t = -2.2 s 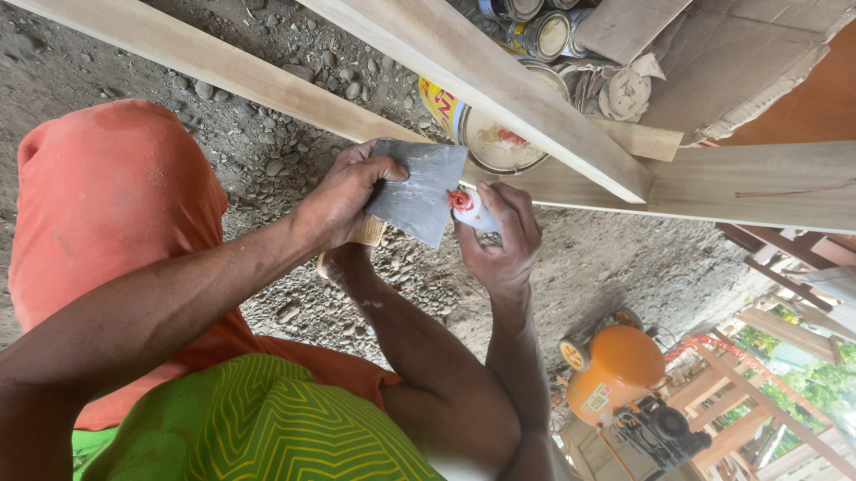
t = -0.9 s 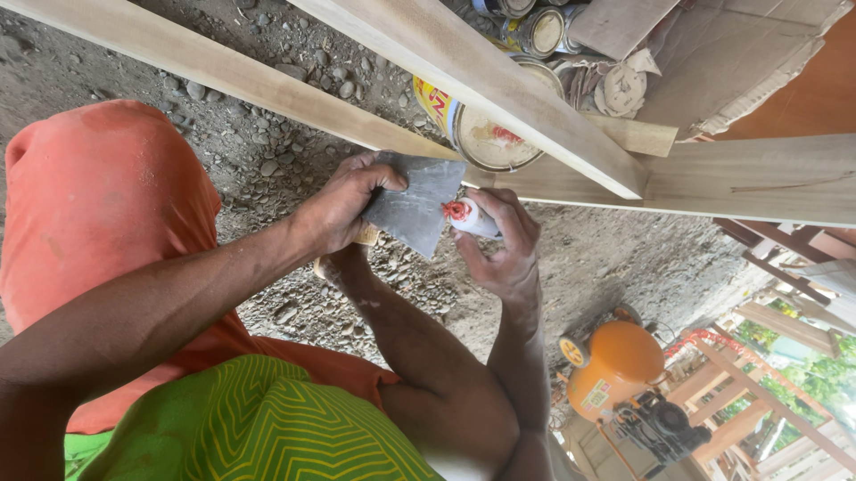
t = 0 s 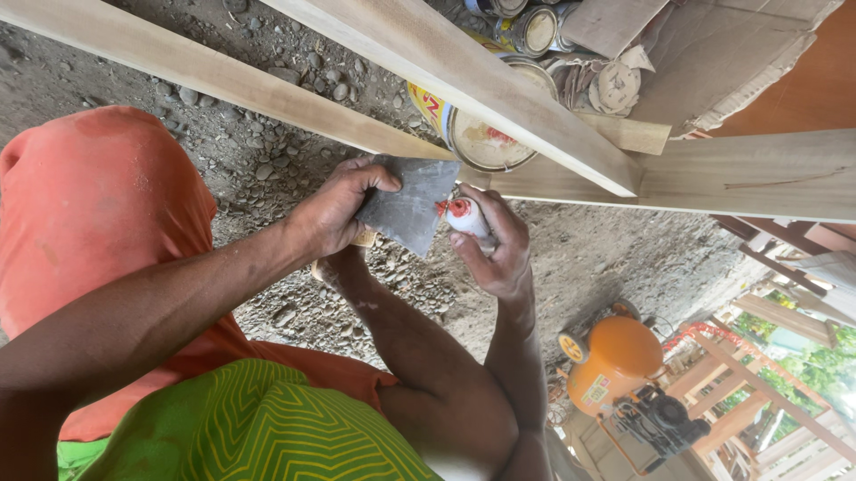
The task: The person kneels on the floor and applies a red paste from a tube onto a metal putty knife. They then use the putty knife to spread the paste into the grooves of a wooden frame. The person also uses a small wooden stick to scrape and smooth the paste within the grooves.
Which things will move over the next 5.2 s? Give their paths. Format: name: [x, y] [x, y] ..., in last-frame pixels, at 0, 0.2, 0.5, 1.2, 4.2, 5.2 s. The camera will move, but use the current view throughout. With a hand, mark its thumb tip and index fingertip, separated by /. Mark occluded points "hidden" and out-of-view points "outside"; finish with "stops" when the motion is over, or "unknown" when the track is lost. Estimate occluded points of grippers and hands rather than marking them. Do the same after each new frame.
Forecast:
light grey metal putty knife with red paste: [411, 202] [412, 203] [415, 205] [413, 199] [176, 106] [196, 109]
white tube of red paste: [468, 220] [467, 224] [465, 223] [464, 221] [323, 28] [320, 41]
left hand: [397, 183]/[405, 181] [398, 186]/[418, 178] [398, 187]/[416, 178] [396, 181]/[404, 176] [111, 109]/[117, 28] [121, 97]/[141, 29]
right hand: [458, 233]/[464, 189] [463, 235]/[468, 191] [459, 235]/[469, 197] [453, 234]/[472, 197] [384, 27]/[386, 37] unknown

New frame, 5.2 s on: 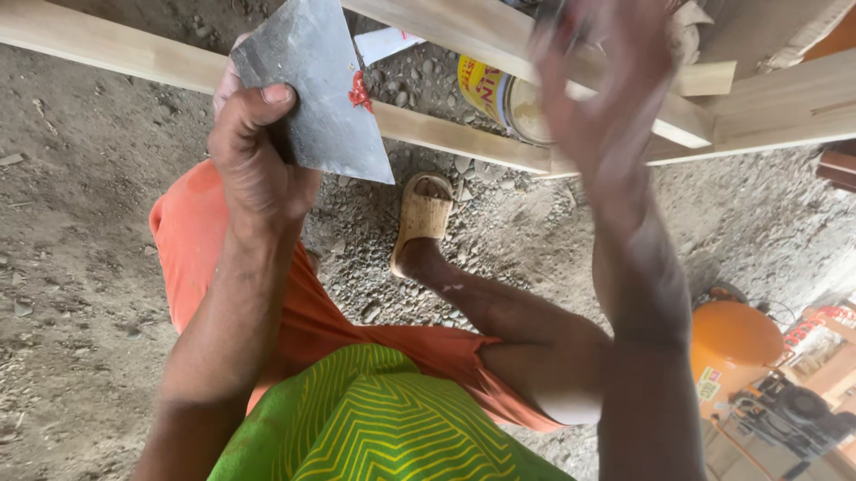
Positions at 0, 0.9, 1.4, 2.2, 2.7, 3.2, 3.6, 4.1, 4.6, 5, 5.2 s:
light grey metal putty knife with red paste: [321, 96] [319, 107] [303, 103] [308, 105] [263, 52] [229, 48] [193, 64] [274, 44] [336, 57] [389, 111] [412, 104]
white tube of red paste: [391, 43] [391, 43] [391, 43] [377, 43] [402, 125] outside stops
dark metal putty knife: hidden hidden hidden hidden hidden hidden outside [383, 116] [433, 175] [522, 193] [526, 175]
left hand: [277, 92]/[284, 44] [280, 115]/[288, 64] [263, 104]/[262, 50] [271, 104]/[279, 60] [237, 73]/[235, 23] [184, 62]/[177, 12] [146, 74]/[155, 18] [230, 60]/[221, 22] [303, 58]/[313, 33] [367, 115]/[369, 93] [391, 111]/[397, 73]

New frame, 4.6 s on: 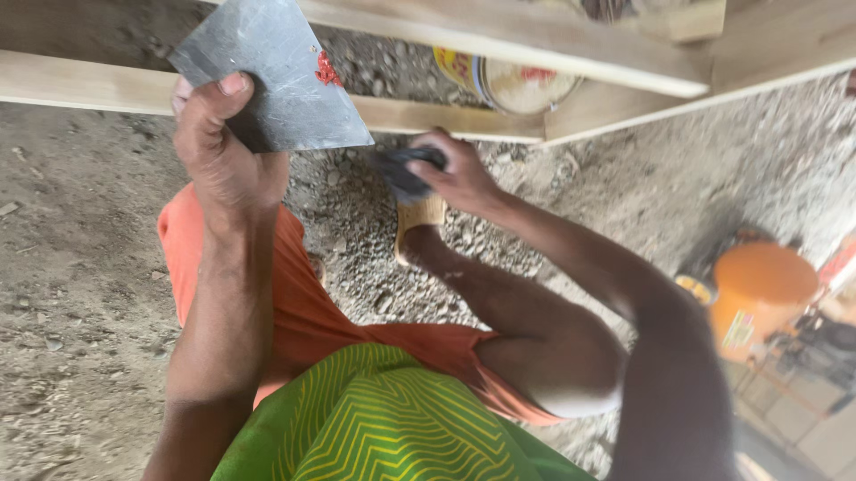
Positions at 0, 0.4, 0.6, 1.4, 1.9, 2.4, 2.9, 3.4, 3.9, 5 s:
light grey metal putty knife with red paste: [272, 73] [342, 118] [367, 105] [421, 94] [432, 169] [424, 148] [438, 148] [445, 193] [442, 203] [403, 102]
dark metal putty knife: [408, 171] [499, 180] [497, 162] [529, 140] [573, 174] [531, 155] [517, 145] [540, 120] [499, 134] [686, 212]
left hand: [235, 81]/[242, 52] [319, 126]/[318, 103] [345, 117]/[346, 75] [405, 114]/[402, 80] [410, 176]/[423, 154] [407, 172]/[410, 130] [437, 165]/[450, 141] [439, 167]/[444, 166] [430, 149]/[444, 164] [359, 65]/[344, 124]
right hand: [413, 165]/[415, 157] [493, 183]/[495, 155] [491, 171]/[500, 150] [516, 155]/[519, 139] [548, 192]/[556, 182] [515, 171]/[519, 168] [503, 157]/[506, 147] [529, 165]/[532, 152] [509, 172]/[495, 162] [679, 230]/[676, 196]

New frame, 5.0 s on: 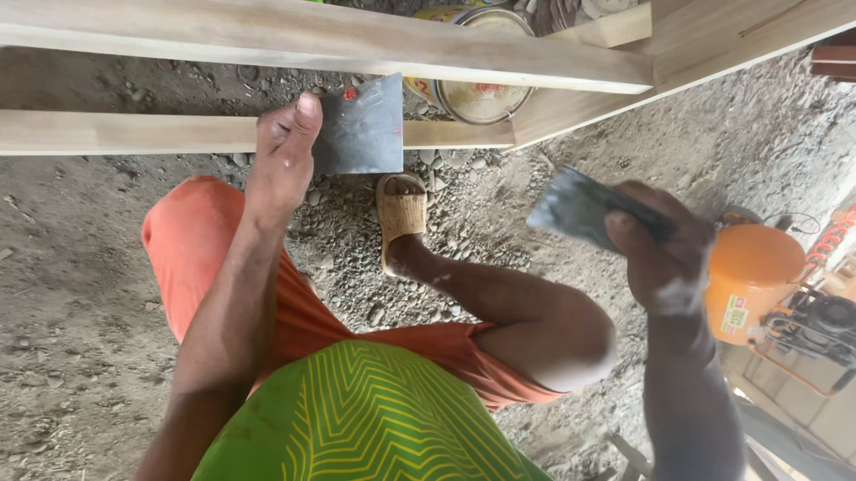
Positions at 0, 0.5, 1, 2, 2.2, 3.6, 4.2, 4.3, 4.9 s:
light grey metal putty knife with red paste: [357, 128] [362, 135] [407, 167] [359, 127] [365, 122] [496, 149] [469, 191] [467, 186] [448, 169]
dark metal putty knife: [588, 211] [688, 218] [584, 192] [512, 154] [511, 133] hidden hidden hidden hidden
large yellow can: [468, 67] [468, 67] [468, 67] [468, 67] [468, 67] [498, 50] [433, 87] [431, 86] [430, 81]
round metal lid with red stain: [484, 69] [484, 69] [484, 69] [484, 69] [484, 69] [511, 61] [454, 122] [449, 119] [440, 122]
small flat wooden stick: [605, 29] [605, 29] [605, 29] [605, 29] [605, 29] [614, 6] [582, 55] [577, 62] [549, 104]
left hand: [311, 100]/[307, 153] [300, 104]/[290, 154] [390, 126]/[401, 155] [335, 100]/[339, 98] [344, 93]/[350, 102] [487, 121]/[478, 129] [465, 170]/[446, 167] [456, 160]/[440, 161] [450, 143]/[427, 147]
right hand: [620, 224]/[615, 193] [731, 220]/[719, 219] [604, 174]/[605, 175] [537, 101]/[534, 97] [537, 87]/[541, 78] [565, 39]/[558, 32] [462, 122]/[489, 100] [459, 118]/[482, 95] [480, 134]/[452, 133]

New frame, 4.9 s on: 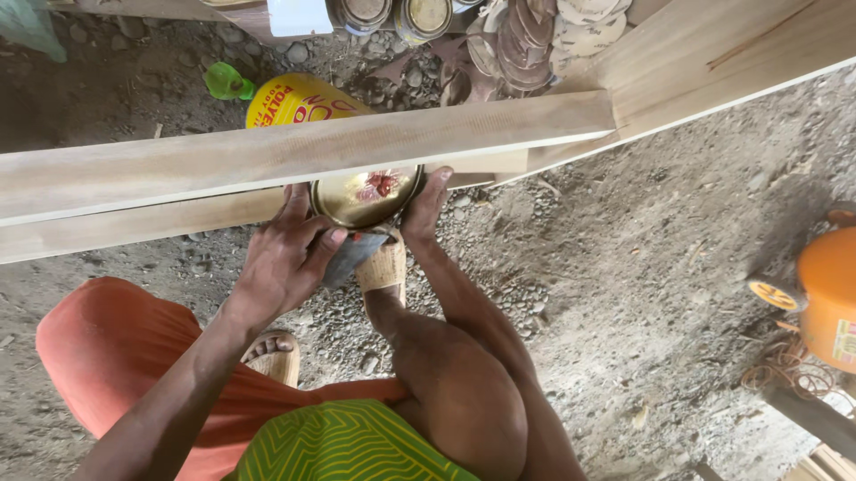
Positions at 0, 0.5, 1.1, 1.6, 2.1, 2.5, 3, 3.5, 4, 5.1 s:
light grey metal putty knife with red paste: [350, 254] [380, 336] outside hidden hidden hidden hidden outside outside outside
large yellow can: [334, 150] [383, 216] outside hidden hidden hidden outside outside outside outside
round metal lid with red stain: [368, 184] [405, 240] outside hidden hidden hidden outside outside outside outside
small flat wooden stick: [476, 162] [540, 224] outside hidden hidden hidden outside outside outside outside
left hand: [341, 230]/[330, 228] [361, 322]/[364, 305] outside unknown
right hand: [445, 175]/[419, 173] [496, 233]/[467, 238] outside unknown

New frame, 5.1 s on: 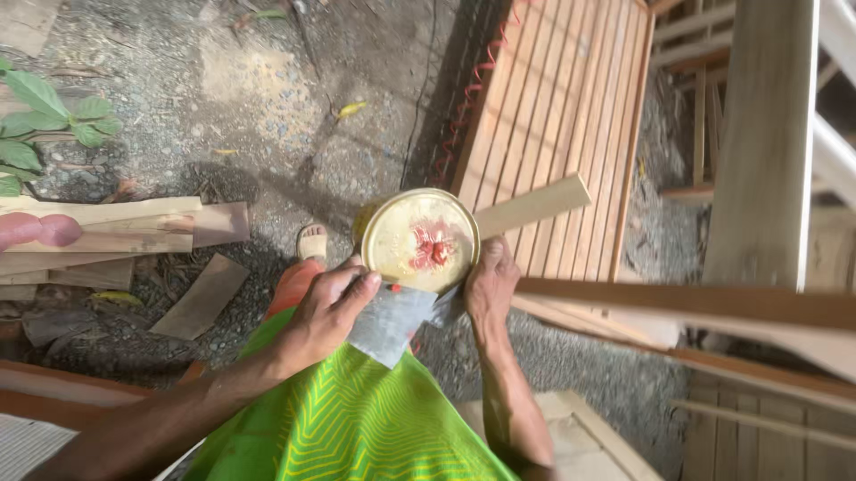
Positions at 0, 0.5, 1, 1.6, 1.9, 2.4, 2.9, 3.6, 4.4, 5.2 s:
light grey metal putty knife with red paste: [391, 321] outside outside outside outside outside outside outside outside outside
dark metal putty knife: [448, 307] [539, 21] outside outside outside outside outside outside outside outside
large yellow can: [415, 243] outside outside outside outside outside outside outside outside outside
round metal lid with red stain: [420, 243] outside outside outside outside outside outside outside outside outside
small flat wooden stick: [532, 206] outside outside outside outside outside outside outside outside outside
left hand: [373, 275]/[376, 286] outside outside outside outside outside outside outside outside outside
right hand: [492, 240]/[474, 243] outside/[562, 7] outside outside outside outside outside outside outside outside

